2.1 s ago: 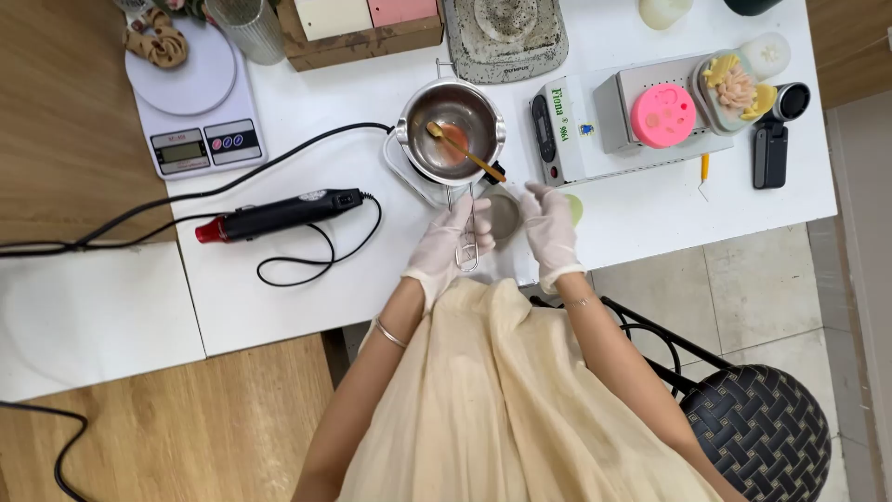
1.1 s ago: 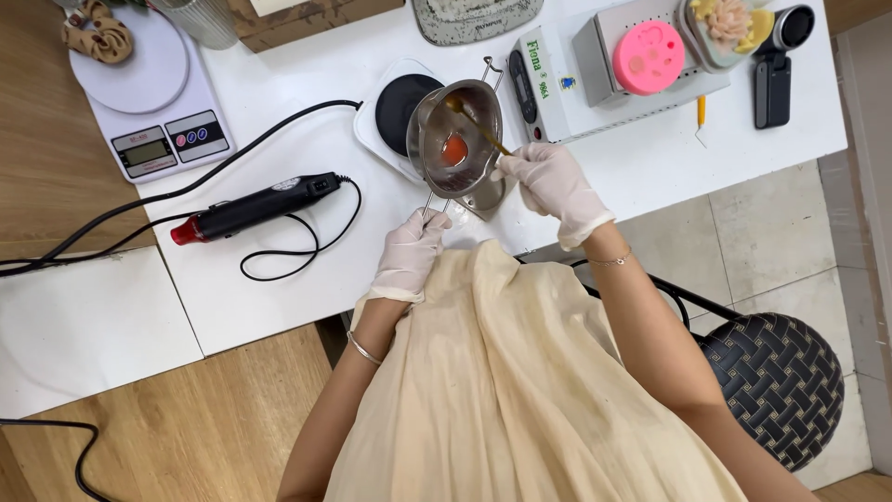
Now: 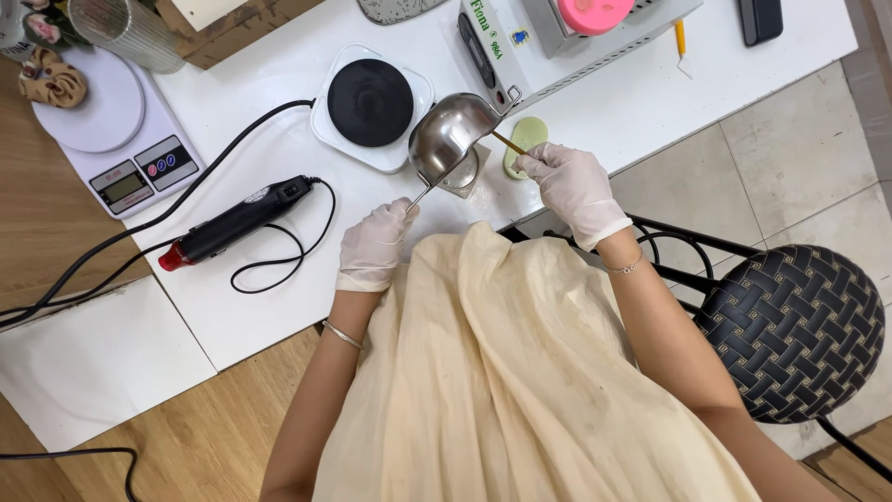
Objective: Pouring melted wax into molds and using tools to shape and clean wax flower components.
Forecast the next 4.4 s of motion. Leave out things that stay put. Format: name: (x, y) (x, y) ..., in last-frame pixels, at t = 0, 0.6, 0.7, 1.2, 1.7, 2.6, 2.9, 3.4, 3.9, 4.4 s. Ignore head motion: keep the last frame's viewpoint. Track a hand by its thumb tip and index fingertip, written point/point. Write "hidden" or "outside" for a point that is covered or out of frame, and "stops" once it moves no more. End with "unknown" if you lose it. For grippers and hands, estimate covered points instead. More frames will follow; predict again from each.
small gold spoon: (505, 141) (522, 149) (523, 149) (519, 145) (507, 154) (520, 155) (517, 161) (505, 151) (504, 148) (507, 161)
left hand: (414, 215)/(406, 215) (412, 216)/(404, 206) (411, 215)/(403, 205) (413, 210)/(404, 195) (412, 203)/(404, 191) (400, 199)/(397, 185) stops
right hand: (521, 161)/(522, 168) (530, 164)/(530, 167) (530, 164)/(531, 166) (529, 162)/(532, 166) (527, 172)/(532, 172) (541, 165)/(560, 166) (542, 173)/(560, 173) (541, 167)/(538, 163) (533, 159)/(542, 158) (543, 169)/(545, 165)

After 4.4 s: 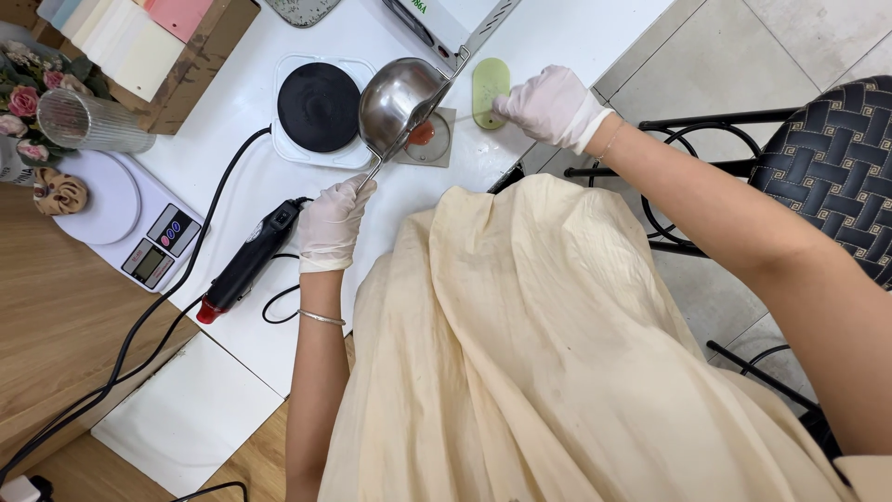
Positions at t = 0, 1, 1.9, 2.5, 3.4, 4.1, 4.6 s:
stainless steel melting pot with wire handle: (403, 106) (400, 102) (355, 102) (348, 98) (329, 88) (319, 102) (319, 104)
small gold spoon: (468, 116) (461, 107) (455, 111) (448, 101) (473, 139) stops
left hand: (371, 191)/(364, 180) (370, 190)/(365, 180) (361, 189)/(369, 194) (363, 184)/(373, 192) (352, 179)/(360, 185) (346, 191)/(356, 197) (346, 192)/(357, 197)
right hand: (507, 111)/(508, 106) (495, 107)/(509, 101) (493, 116)/(498, 111) (487, 114)/(496, 112) (514, 146)/(517, 142) (510, 128)/(526, 130) (500, 139)/(520, 134)

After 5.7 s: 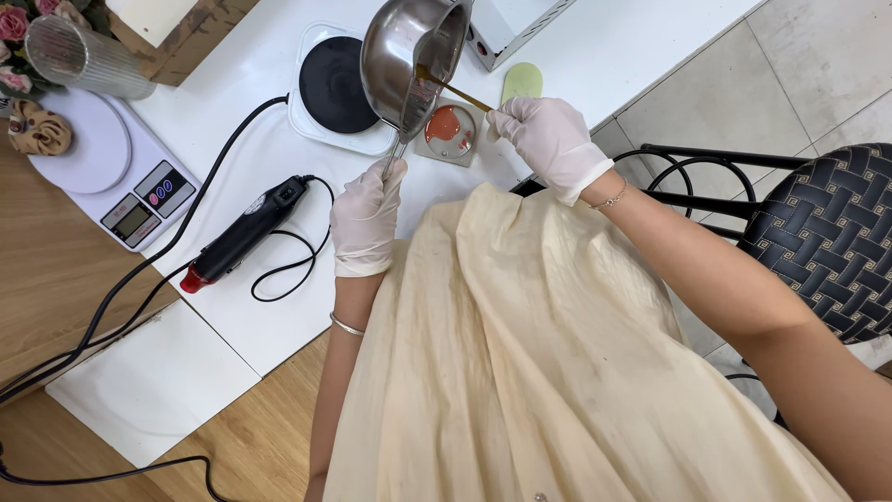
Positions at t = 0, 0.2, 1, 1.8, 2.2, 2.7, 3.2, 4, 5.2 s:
stainless steel melting pot with wire handle: (413, 59) (415, 59) (423, 59) (419, 61) (391, 58) (366, 57) (334, 56) (331, 80) (387, 64)
small gold spoon: (459, 93) (455, 102) (472, 92) (467, 110) (486, 72) (480, 95) (494, 132) (497, 138) (429, 107)
left hand: (401, 171)/(395, 166) (403, 167)/(396, 164) (402, 169)/(395, 160) (398, 169)/(387, 162) (392, 162)/(398, 168) (377, 161)/(388, 171) (365, 152)/(377, 162) (361, 179)/(373, 185) (391, 178)/(388, 178)
right hand: (493, 118)/(499, 139) (487, 127)/(491, 146) (505, 120)/(515, 129) (500, 137)/(509, 157) (527, 105)/(520, 124) (523, 117)/(522, 135) (528, 151)/(529, 149) (548, 159)/(541, 156) (469, 134)/(479, 153)

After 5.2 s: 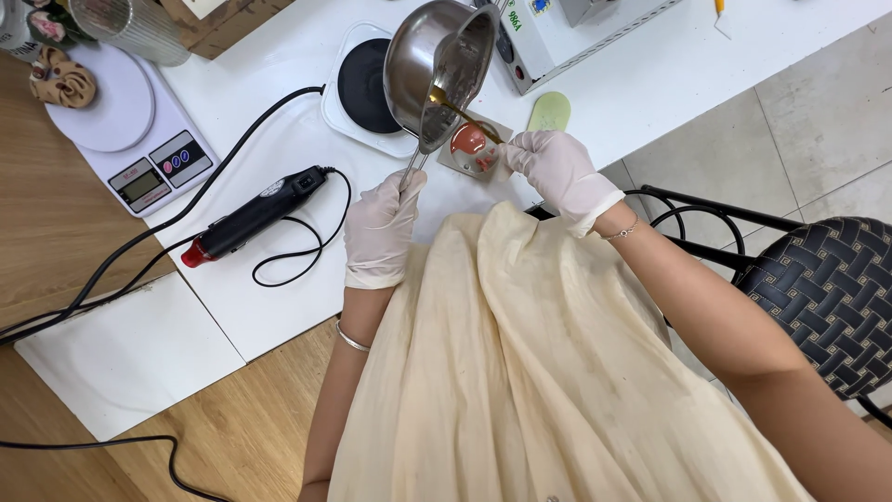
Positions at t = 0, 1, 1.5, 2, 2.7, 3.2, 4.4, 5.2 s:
stainless steel melting pot with wire handle: (439, 72) (454, 81) (384, 75) (324, 127) (304, 160) (302, 181) (313, 162) (372, 67)
small gold spoon: (468, 120) (486, 132) (526, 145) (517, 167) (517, 182) (529, 176) (537, 174) (530, 134)
left hand: (424, 182)/(419, 181) (422, 186)/(412, 181) (388, 181)/(385, 175) (350, 225)/(352, 222) (332, 251)/(336, 250) (331, 267)/(336, 265) (342, 252)/(352, 258) (394, 165)/(390, 161)
right hand: (504, 151)/(509, 170) (512, 159)/(520, 183) (556, 175)/(564, 179) (552, 196)/(557, 193) (560, 212)/(547, 183) (556, 205)/(559, 189) (599, 201)/(567, 174) (576, 165)/(555, 186)

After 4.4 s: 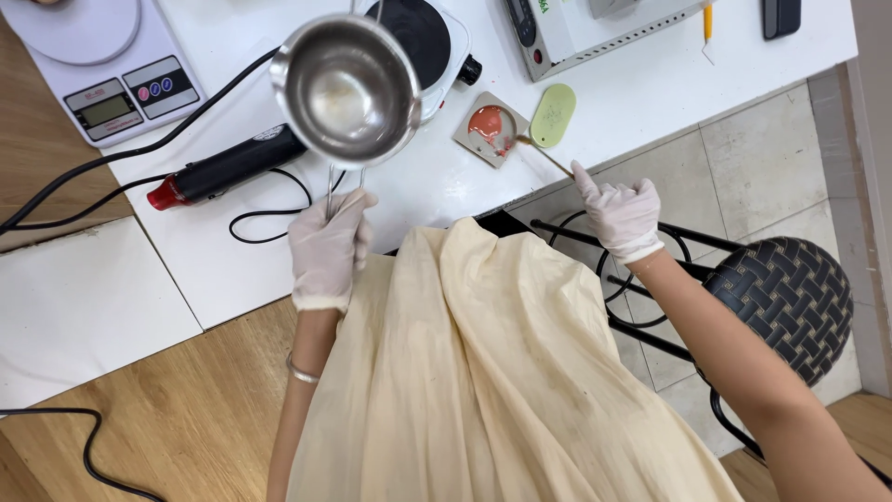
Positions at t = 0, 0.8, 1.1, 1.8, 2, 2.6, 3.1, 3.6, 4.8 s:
stainless steel melting pot with wire handle: (347, 91) (410, 18) stops
small gold spoon: (548, 156) (647, 43) (655, 43) (593, 77) (580, 83) (572, 80) (566, 63) (564, 71) (572, 80)
left hand: (361, 195)/(370, 204) (437, 105)/(429, 104) (565, 96)/(553, 66) (533, 103)/(538, 102) (528, 109)/(532, 112) (515, 128)/(534, 141) (519, 121)/(522, 115) (524, 108)/(532, 101) (488, 145)/(481, 160)
right hand: (603, 188)/(578, 157) (612, 132)/(587, 152) (617, 138)/(589, 159) (593, 168)/(579, 182) (588, 174)/(575, 187) (590, 162)/(579, 176) (586, 155)/(570, 130) (575, 166)/(565, 139) (580, 148)/(568, 150)

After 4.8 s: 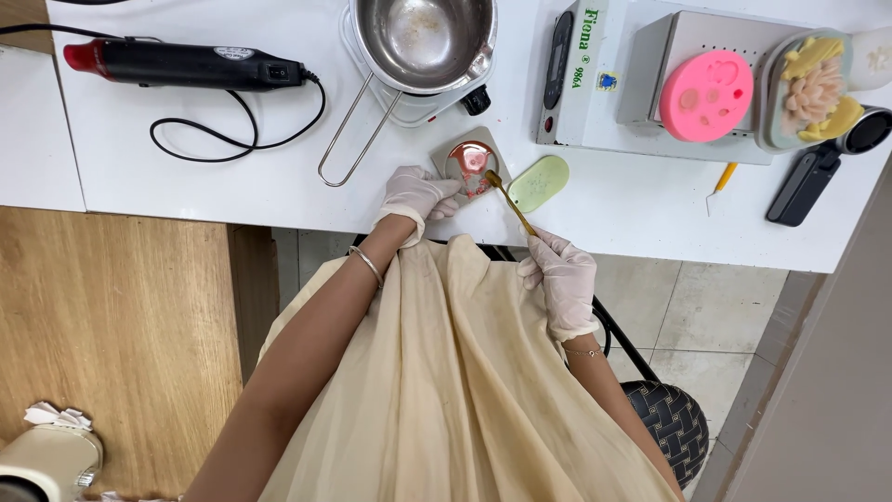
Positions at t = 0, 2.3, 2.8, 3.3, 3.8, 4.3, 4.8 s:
small gold spoon: (514, 208) (270, 293) hidden hidden hidden hidden hidden
left hand: (459, 182)/(447, 191) (218, 429)/(221, 414) outside outside outside outside outside

